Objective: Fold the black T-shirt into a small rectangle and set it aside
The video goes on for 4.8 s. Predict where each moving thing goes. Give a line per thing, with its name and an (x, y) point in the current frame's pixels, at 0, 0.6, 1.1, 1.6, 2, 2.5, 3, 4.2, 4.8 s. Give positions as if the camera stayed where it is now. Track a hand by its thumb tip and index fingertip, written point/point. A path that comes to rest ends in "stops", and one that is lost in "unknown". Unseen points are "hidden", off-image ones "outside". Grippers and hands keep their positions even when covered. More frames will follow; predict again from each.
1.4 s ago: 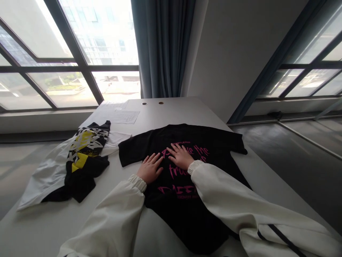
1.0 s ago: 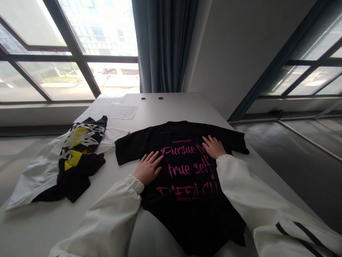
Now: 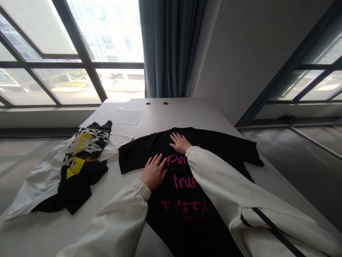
left hand: (166, 170)/(167, 159) (166, 170)/(167, 159) (144, 154)/(142, 147) (145, 154)/(141, 146) (144, 154)/(141, 146) (140, 157)/(137, 148) (129, 157)/(122, 152) (141, 161)/(142, 157) (136, 157)/(136, 155)
right hand: (170, 143)/(170, 135) (169, 134)/(171, 128) (157, 139)/(163, 132) (190, 131)/(196, 129) (195, 133)/(199, 129) stops

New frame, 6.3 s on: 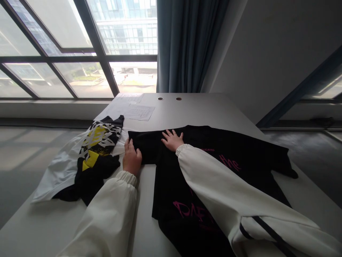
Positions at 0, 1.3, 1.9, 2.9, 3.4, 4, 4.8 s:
right hand: (161, 139)/(162, 133) (162, 142)/(167, 134) (161, 145)/(160, 138) (174, 137)/(178, 130) (180, 150)/(183, 141) (181, 155)/(181, 145) (165, 169)/(163, 154)

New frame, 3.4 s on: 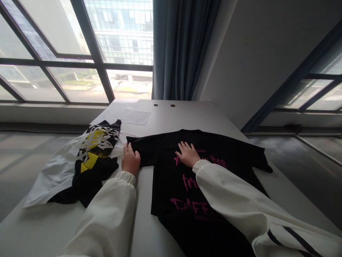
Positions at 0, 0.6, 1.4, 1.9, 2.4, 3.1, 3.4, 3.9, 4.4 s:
left hand: (136, 151)/(131, 142) (136, 151)/(131, 142) (137, 151)/(132, 142) (136, 150)/(132, 141) (145, 152)/(141, 138) (140, 152)/(134, 140) (138, 152)/(129, 142) (138, 151)/(139, 145) (162, 164)/(162, 145)
right hand: (176, 151)/(178, 143) (177, 157)/(176, 148) (162, 170)/(160, 156) (159, 190)/(154, 172) (160, 189)/(155, 173) (162, 192)/(157, 186) (162, 191)/(157, 186) (162, 190)/(157, 186) (171, 167)/(165, 158)

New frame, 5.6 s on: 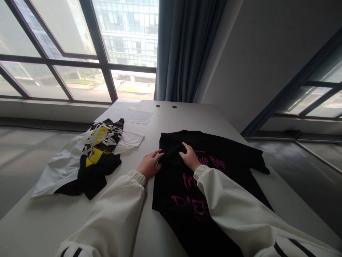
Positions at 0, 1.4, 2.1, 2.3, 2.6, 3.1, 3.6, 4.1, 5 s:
left hand: (159, 165)/(165, 154) (165, 172)/(164, 160) (166, 186)/(164, 168) (163, 190)/(163, 172) (161, 190)/(161, 174) (159, 192)/(159, 175) (160, 193)/(161, 175) (160, 193)/(161, 175) (156, 182)/(155, 181)
right hand: (181, 152)/(182, 142) (159, 141)/(157, 135) (161, 140)/(160, 134) (166, 143)/(164, 138) (186, 144)/(184, 138) (192, 145)/(191, 138) (166, 143)/(167, 137) (175, 139)/(176, 134) (242, 155)/(240, 151)

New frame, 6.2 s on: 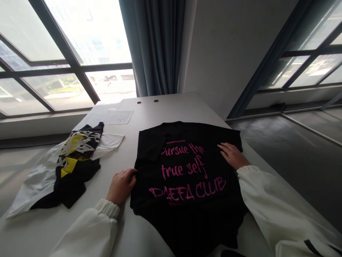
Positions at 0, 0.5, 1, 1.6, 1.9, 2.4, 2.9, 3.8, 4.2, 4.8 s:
black T-shirt with pink lettering: (185, 172) (184, 172) (184, 172) (171, 168) (170, 168) (171, 169) (173, 165) (175, 165) (174, 167) (175, 170)
left hand: (134, 176)/(136, 173) (135, 162)/(133, 159) (140, 133)/(137, 133) (132, 131)/(129, 129) (152, 137)/(148, 132) (163, 136)/(158, 130) (146, 133)/(143, 129) (166, 170)/(171, 159) (145, 216)/(155, 195) (132, 202)/(134, 203)
right hand: (222, 151)/(218, 146) (219, 151)/(215, 146) (220, 149)/(216, 145) (215, 145)/(210, 141) (216, 144)/(213, 140) (224, 144)/(223, 143) (227, 144)/(224, 140) (199, 164)/(192, 154) (201, 172)/(193, 160) (202, 171)/(201, 174)

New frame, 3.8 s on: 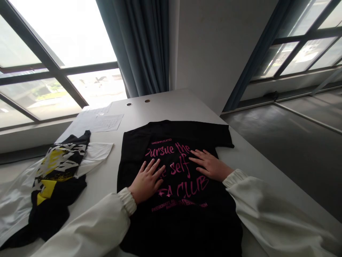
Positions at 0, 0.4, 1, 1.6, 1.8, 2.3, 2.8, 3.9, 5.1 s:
left hand: (161, 179)/(166, 166) (140, 238)/(150, 213) (122, 227)/(126, 226) (159, 204)/(162, 186) (156, 193)/(158, 176) (152, 194)/(156, 177) stops
right hand: (197, 168)/(188, 158) (199, 178)/(190, 164) (200, 177)/(199, 180) (165, 151)/(165, 142) (165, 142)/(166, 135) (168, 129)/(172, 123) (151, 133)/(152, 127) (169, 129)/(172, 123) (198, 136)/(198, 129)

